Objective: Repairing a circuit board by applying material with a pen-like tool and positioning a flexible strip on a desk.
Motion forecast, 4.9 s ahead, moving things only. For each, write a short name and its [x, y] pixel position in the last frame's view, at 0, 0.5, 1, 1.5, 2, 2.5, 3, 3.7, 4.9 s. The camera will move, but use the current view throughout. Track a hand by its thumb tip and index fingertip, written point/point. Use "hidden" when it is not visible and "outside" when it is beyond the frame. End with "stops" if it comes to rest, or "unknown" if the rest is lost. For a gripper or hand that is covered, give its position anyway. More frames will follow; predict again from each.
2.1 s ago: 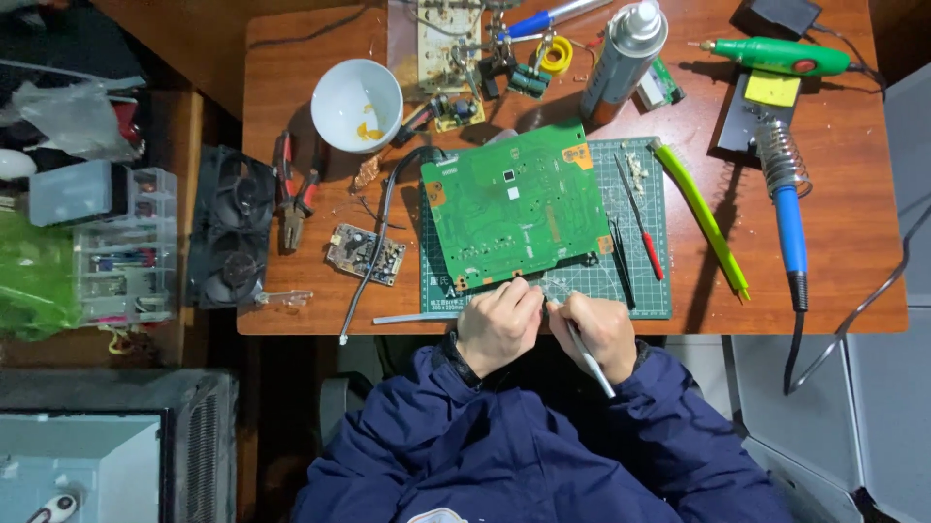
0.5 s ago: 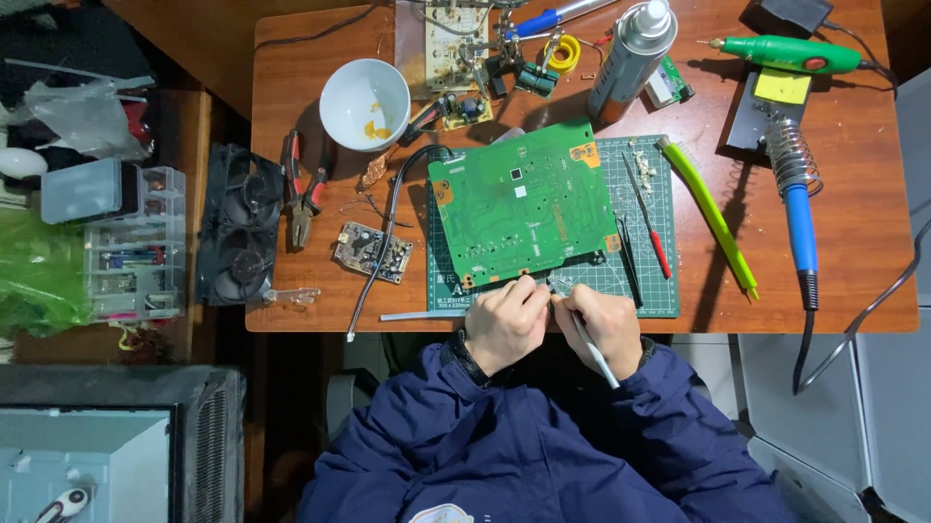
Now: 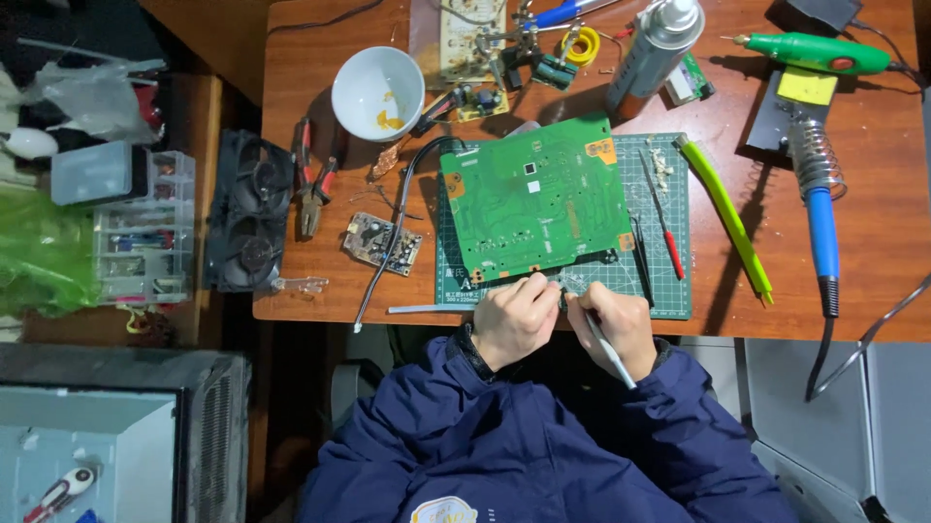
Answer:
translucent flexible glue stick: [468, 307] [469, 308] [468, 307] [469, 307] [467, 307] [462, 308] [455, 307] [453, 296] [450, 300]
left hand: [556, 293]/[551, 297] [554, 298]/[552, 299] [556, 296]/[552, 296] [553, 294]/[546, 305] [553, 296]/[546, 304] [548, 293]/[538, 310] [541, 290]/[537, 303] stops
right hand: [576, 296]/[594, 321] [574, 295]/[588, 319] [578, 297]/[594, 324] [577, 298]/[590, 323] [578, 299]/[590, 324] [579, 300]/[590, 326] [577, 301]/[588, 326] [578, 304]/[587, 320] [590, 295]/[594, 302]

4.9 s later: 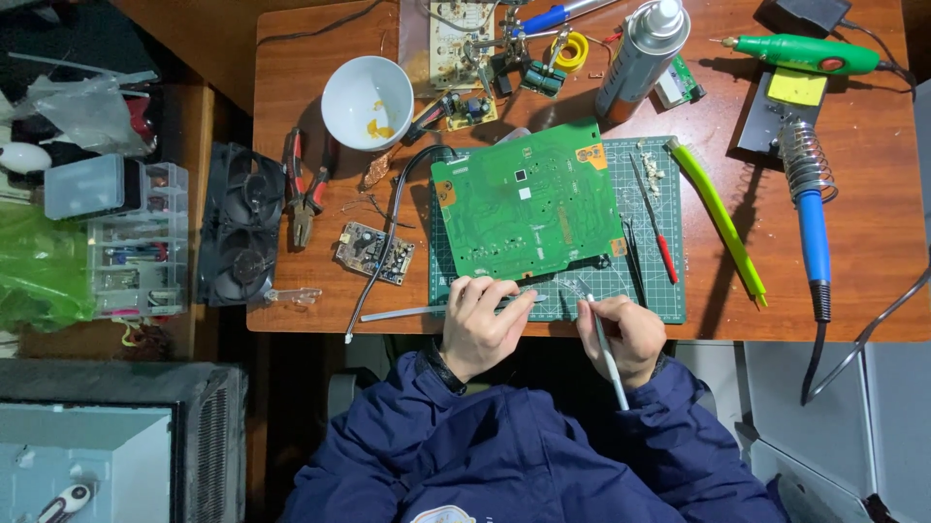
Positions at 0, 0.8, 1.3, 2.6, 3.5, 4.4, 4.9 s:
silver craft knife: [607, 356] [607, 354] [604, 359] [677, 268] [648, 210] stops
left hand: [531, 300]/[534, 294] [552, 278]/[553, 282] [558, 278]/[563, 278] [550, 278]/[556, 281] [540, 279]/[547, 282] [514, 271]/[521, 276] [524, 290]/[532, 294]
right hand: [584, 301]/[588, 307] [582, 303]/[581, 309] [574, 311]/[577, 319] [669, 258]/[658, 245] [683, 254]/[639, 237] [641, 247]/[659, 258] [632, 266]/[645, 272]

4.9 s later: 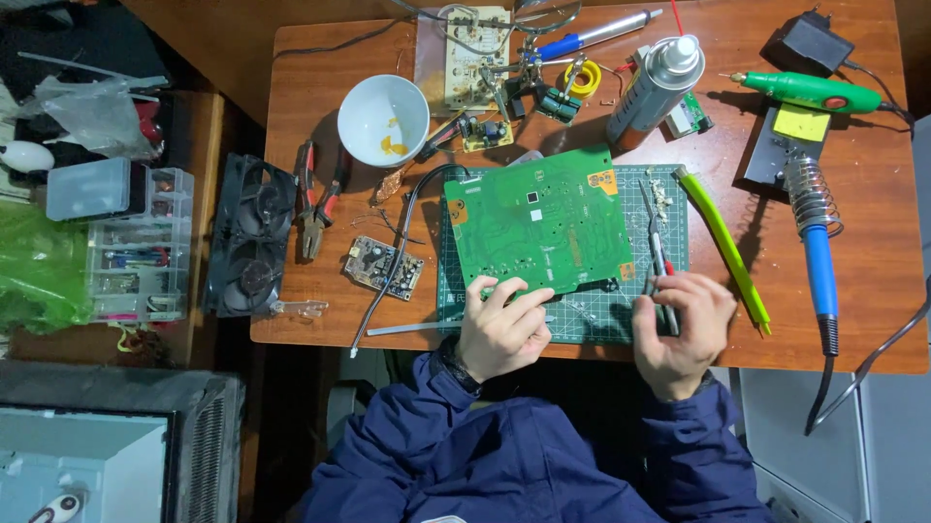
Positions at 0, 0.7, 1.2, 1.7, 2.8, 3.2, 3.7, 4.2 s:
black tweezers: [647, 282] [636, 299] [641, 302] [677, 306] [665, 307] [655, 307] [628, 308] [628, 308]
left hand: [533, 313]/[541, 318] [535, 315]/[537, 323] [535, 306]/[542, 309] [550, 305]/[560, 306] [571, 299]/[580, 300] [560, 301]/[566, 304] [538, 319]/[533, 320] [540, 317]/[534, 318]
right hand: [640, 293]/[652, 300] [613, 285]/[623, 291] [620, 289]/[627, 294] [659, 294]/[660, 294] [641, 280]/[651, 293] [634, 282]/[646, 293] [659, 277]/[665, 283] [662, 275]/[677, 278]

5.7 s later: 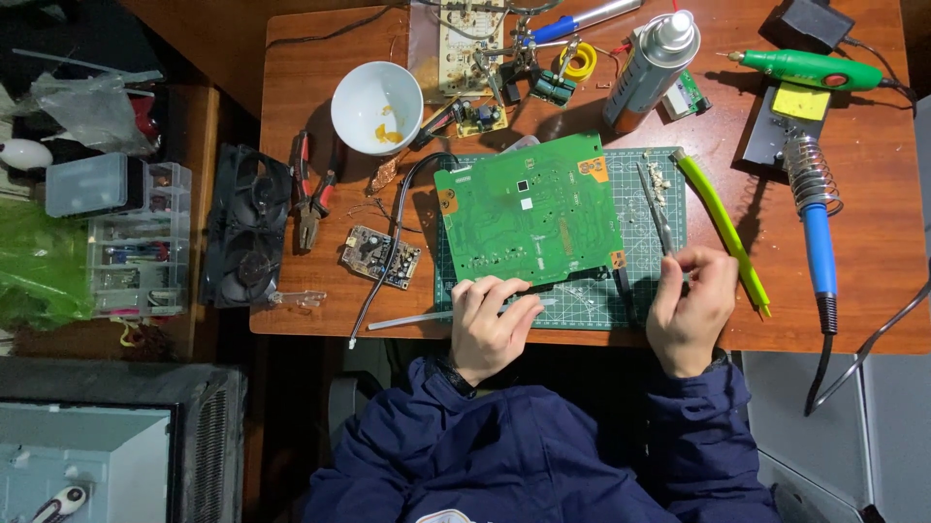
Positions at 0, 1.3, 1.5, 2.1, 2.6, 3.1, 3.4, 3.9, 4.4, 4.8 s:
silver craft knife: [662, 232] [625, 282] [637, 312] [618, 307] [597, 317] [595, 319] [632, 326] [620, 348] [620, 357] [627, 353]
left hand: [542, 303]/[536, 300] [539, 303]/[535, 305] [537, 301]/[537, 301] [547, 301]/[537, 305] [570, 292]/[564, 293] [565, 289]/[568, 292] [553, 304]/[547, 296] [542, 305]/[547, 304] stops
right hand: [669, 259]/[678, 265] [614, 300]/[609, 263] [613, 305]/[619, 296] [619, 291]/[609, 293] [590, 302]/[582, 305] [593, 301]/[561, 326] [626, 300]/[604, 287] [591, 310]/[599, 323] [585, 309]/[598, 336] [589, 305]/[604, 333]

